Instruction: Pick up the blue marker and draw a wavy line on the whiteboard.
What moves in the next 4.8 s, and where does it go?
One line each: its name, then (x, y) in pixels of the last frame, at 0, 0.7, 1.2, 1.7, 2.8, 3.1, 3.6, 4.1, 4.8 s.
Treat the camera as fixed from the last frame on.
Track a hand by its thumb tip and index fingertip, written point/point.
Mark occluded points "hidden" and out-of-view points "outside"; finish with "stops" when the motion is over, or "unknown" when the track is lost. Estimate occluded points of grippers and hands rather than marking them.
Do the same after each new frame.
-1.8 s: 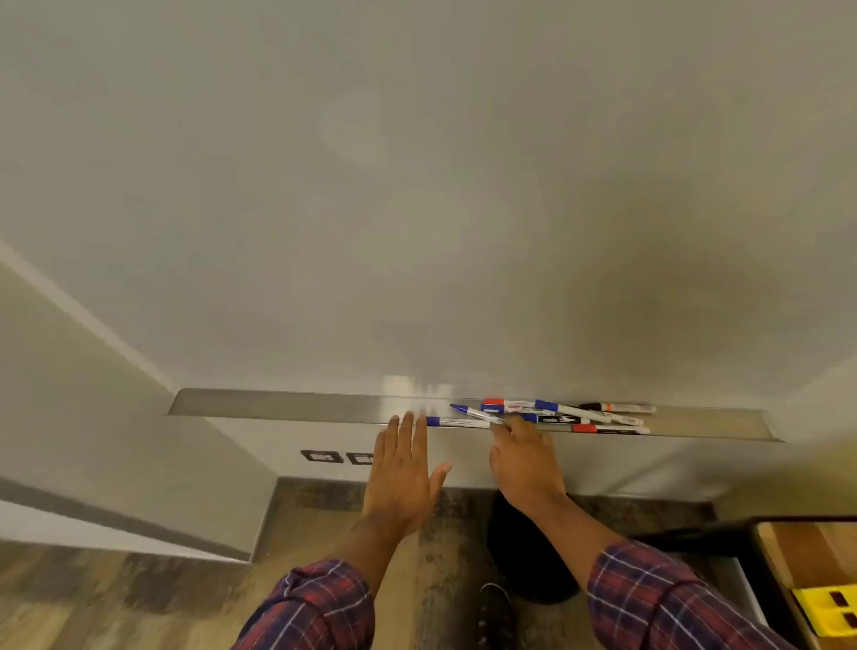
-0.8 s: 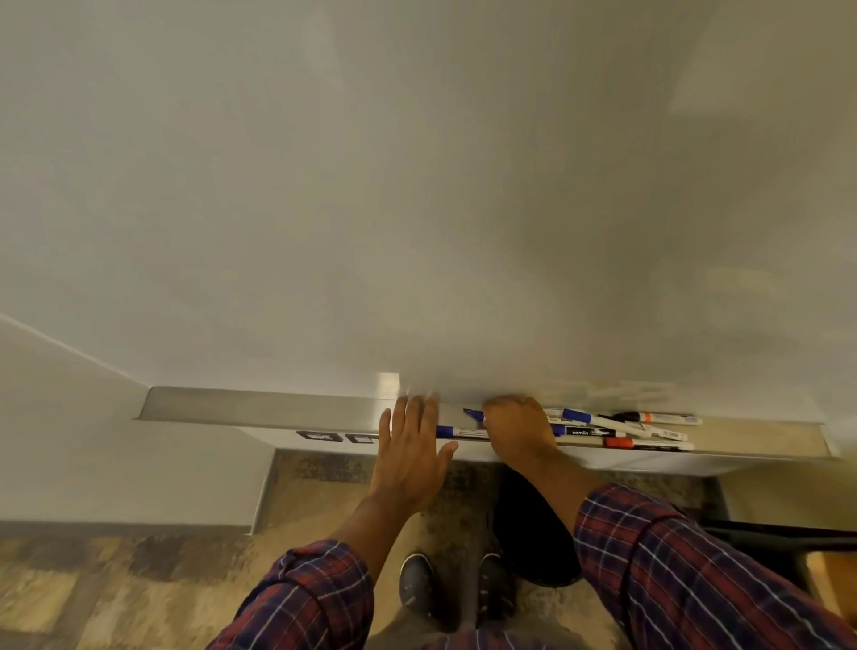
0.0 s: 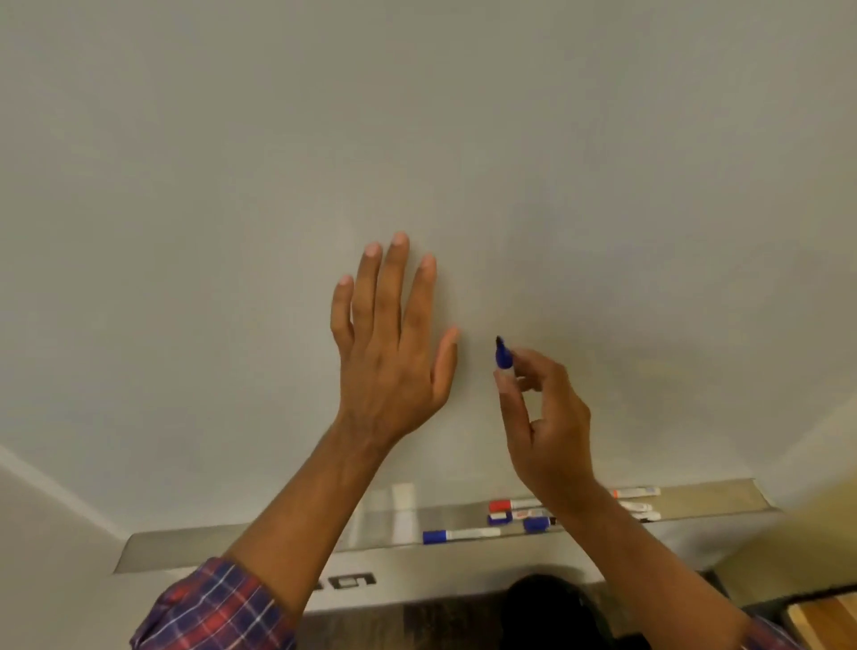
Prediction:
blue marker with red-and-white label: (508, 374) outside outside outside outside outside outside (762, 170) (777, 292)
left hand: (446, 324)/(409, 259) outside outside outside outside outside outside outside (611, 215)/(585, 116)
right hand: (503, 381)/(514, 354) outside outside outside outside outside outside (738, 122)/(744, 131) (766, 271)/(721, 252)

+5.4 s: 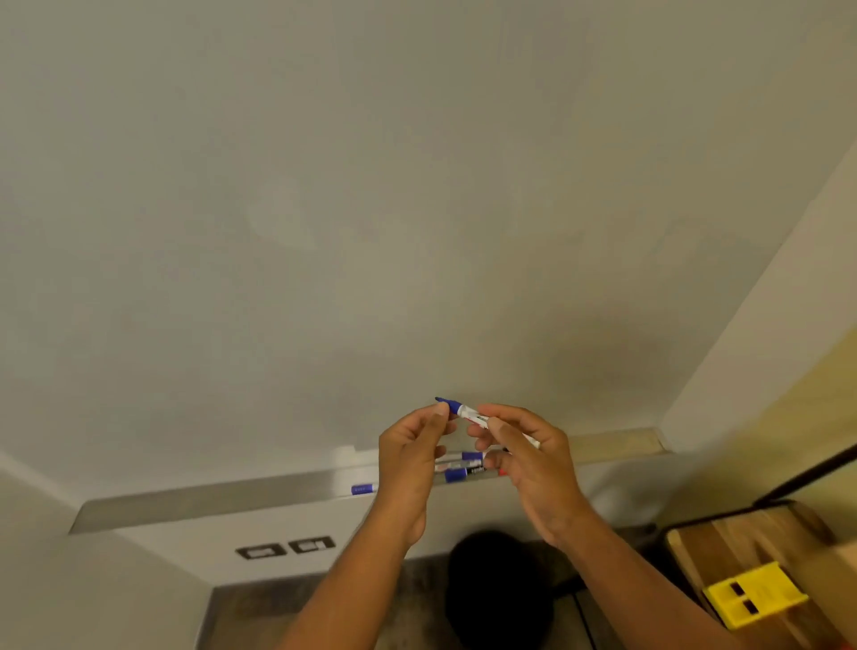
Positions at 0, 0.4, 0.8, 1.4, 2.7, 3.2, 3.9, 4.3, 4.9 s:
blue marker with red-and-white label: (486, 422) (488, 522) (512, 617) (480, 597) stops
blue marker with black label: (374, 488) (374, 488) (374, 488) (374, 488) (374, 488) (377, 487) (373, 484) (357, 479) (384, 486)
blue marker cap: (362, 489) (362, 489) (362, 489) (362, 489) (362, 489) (362, 490) (355, 481) (342, 460) (362, 451)
left hand: (444, 409)/(459, 411) (467, 508)/(475, 512) (489, 563)/(489, 557) (485, 588)/(465, 554) (405, 507)/(385, 475) (354, 503)/(331, 473) (345, 517)/(332, 485) (327, 470)/(347, 465) (358, 446)/(384, 445)
right hand: (490, 422)/(479, 410) (508, 517)/(492, 510) (517, 593)/(511, 583) (521, 588)/(533, 569) (431, 509)/(433, 474) (380, 509)/(376, 473) (371, 495)/(369, 478) (357, 478)/(350, 475) (378, 459)/(358, 480)

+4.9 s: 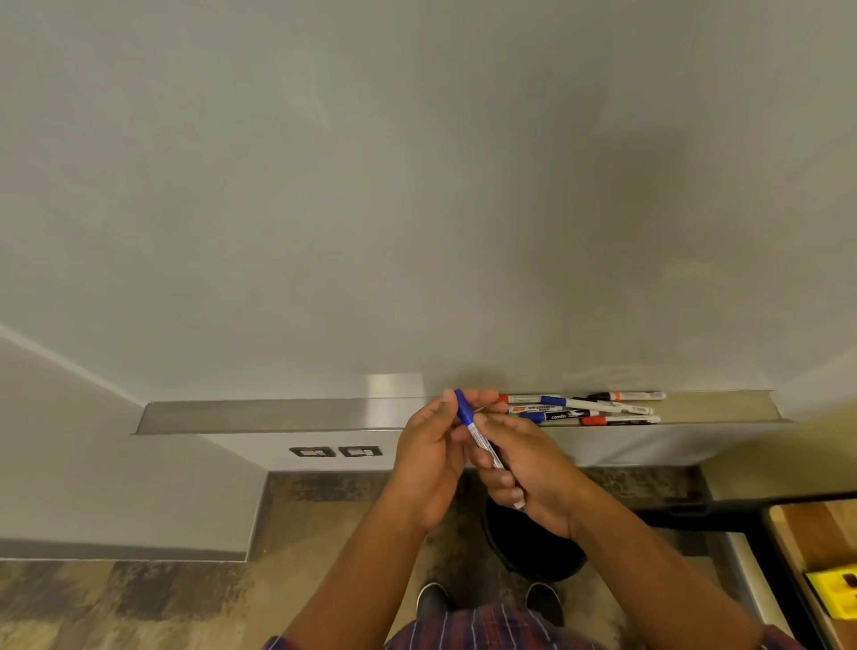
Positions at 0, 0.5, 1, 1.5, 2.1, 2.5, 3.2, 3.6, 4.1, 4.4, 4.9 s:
blue marker with black label: (486, 446) (522, 451) (539, 475) (546, 462) (563, 448) (556, 426) (696, 154) hidden hidden hidden hidden
blue marker cap: (463, 405) (496, 409) (479, 404) (465, 417) (449, 422) (454, 425) (519, 464) stops
left hand: (454, 396)/(490, 400) (485, 399)/(514, 403) (467, 400)/(494, 393) (454, 410)/(463, 403) (445, 428)/(449, 426) (443, 416)/(440, 402) (522, 152)/(495, 93) unknown
right hand: (479, 414)/(454, 436) (511, 419)/(496, 445) (520, 429)/(502, 457) (536, 433)/(510, 431) (551, 423)/(533, 418) (547, 412)/(531, 384) (697, 161)/(682, 78) unknown

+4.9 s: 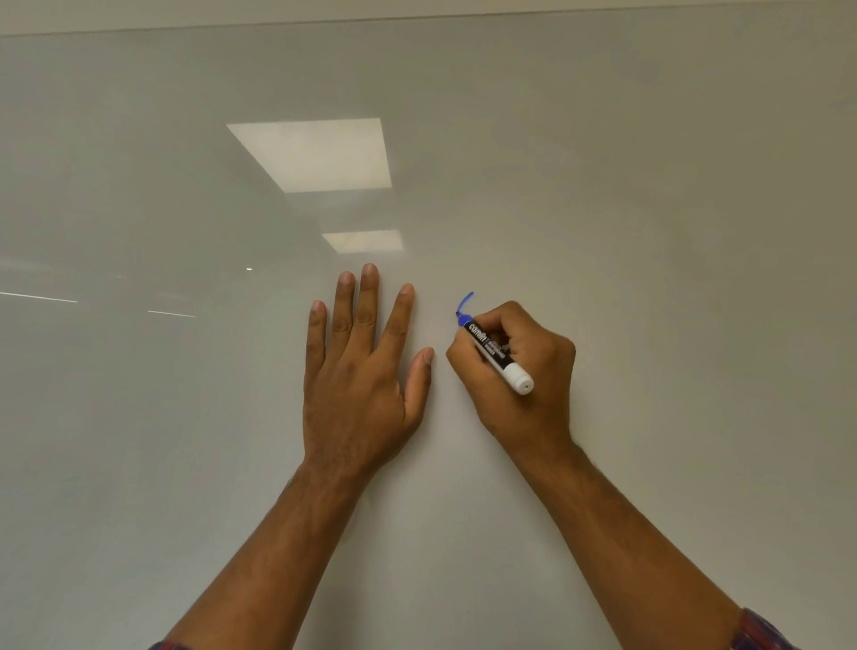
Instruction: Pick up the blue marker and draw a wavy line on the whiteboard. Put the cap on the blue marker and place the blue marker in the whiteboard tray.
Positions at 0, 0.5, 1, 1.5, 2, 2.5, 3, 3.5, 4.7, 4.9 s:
blue marker with black label: (494, 354) (509, 571) (566, 454) (525, 331) (543, 434) (544, 617) outside outside outside outside
left hand: (417, 349)/(392, 284) (414, 348)/(391, 285) (413, 352)/(389, 288) (414, 351)/(391, 288) (413, 350)/(391, 288) (412, 378)/(386, 313) (403, 591)/(370, 515) outside outside outside
right hand: (470, 333)/(479, 341) (488, 554)/(494, 562) (517, 435)/(527, 432) (500, 316)/(505, 318) (517, 418)/(525, 425) (515, 594)/(521, 603) outside outside outside outside

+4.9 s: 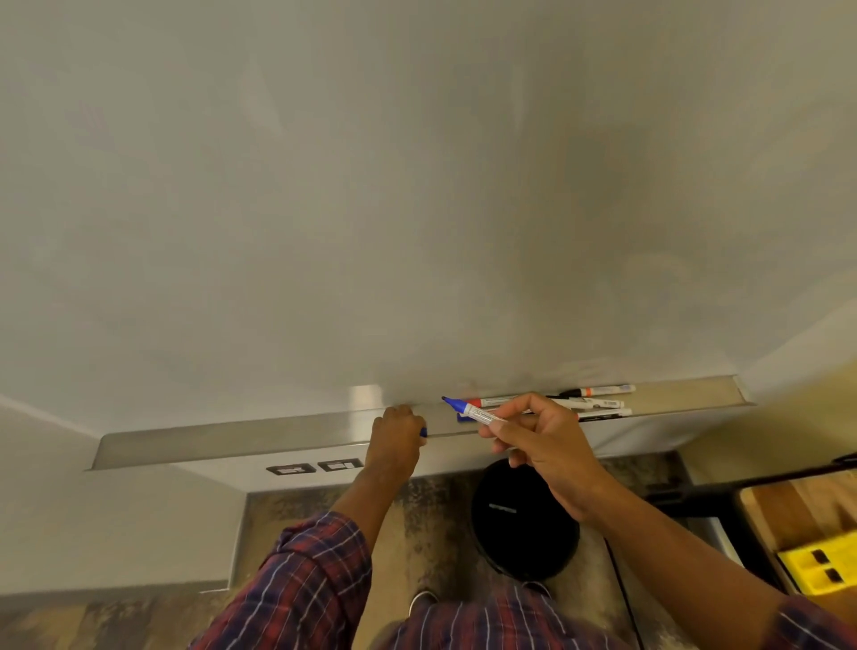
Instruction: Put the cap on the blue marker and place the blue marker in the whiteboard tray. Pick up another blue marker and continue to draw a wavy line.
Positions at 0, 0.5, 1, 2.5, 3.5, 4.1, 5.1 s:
blue marker with black label: (489, 418) (504, 422) (513, 450) (540, 461) (440, 454) (380, 428) (376, 437)
blue marker cap: (423, 432) (422, 411) (440, 418) (496, 437) hidden (345, 429) (344, 439)
left hand: (421, 434)/(421, 429) (421, 415)/(420, 406) (427, 415)/(436, 406) (488, 444)/(489, 418) (438, 475)/(439, 449) (383, 451)/(395, 424) (397, 450)/(398, 425)
right hand: (492, 419)/(494, 416) (514, 429)/(500, 412) (517, 452)/(502, 433) (533, 459)/(533, 459) (466, 447)/(460, 446) (469, 453)/(468, 424) (472, 463)/(468, 421)

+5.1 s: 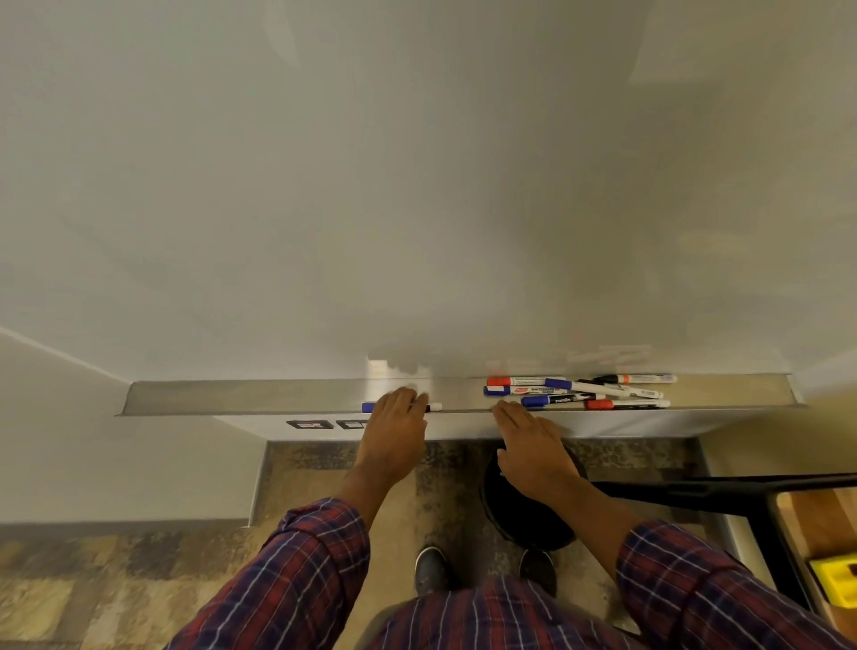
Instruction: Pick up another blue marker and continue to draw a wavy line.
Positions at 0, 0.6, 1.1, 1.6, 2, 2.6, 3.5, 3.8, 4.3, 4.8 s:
blue marker with white barrel: (587, 387) (587, 387) (583, 389) (574, 390) (585, 446) (582, 473) (548, 471) (559, 509) (568, 486) (582, 476)
blue marker cap: (558, 383) (558, 383) (559, 386) (549, 369) (549, 397) (548, 419) (497, 415) (474, 421) (464, 412) (472, 407)
left hand: (422, 423)/(424, 397) (492, 439)/(484, 399) (497, 451)/(485, 402) (535, 428)/(507, 389) (528, 407)/(560, 399) (544, 412)/(579, 414) (489, 422)/(517, 412) (467, 427)/(488, 418) (473, 420)/(466, 408) (459, 410)/(466, 403)
right hand: (498, 442)/(497, 400) (588, 405)/(584, 389) (596, 401)/(583, 383) (577, 397)/(566, 379) (577, 424)/(555, 419) (572, 433)/(547, 471) (548, 455)/(521, 486) (540, 467)/(516, 480) (553, 448)/(531, 451) (569, 439)/(543, 439)

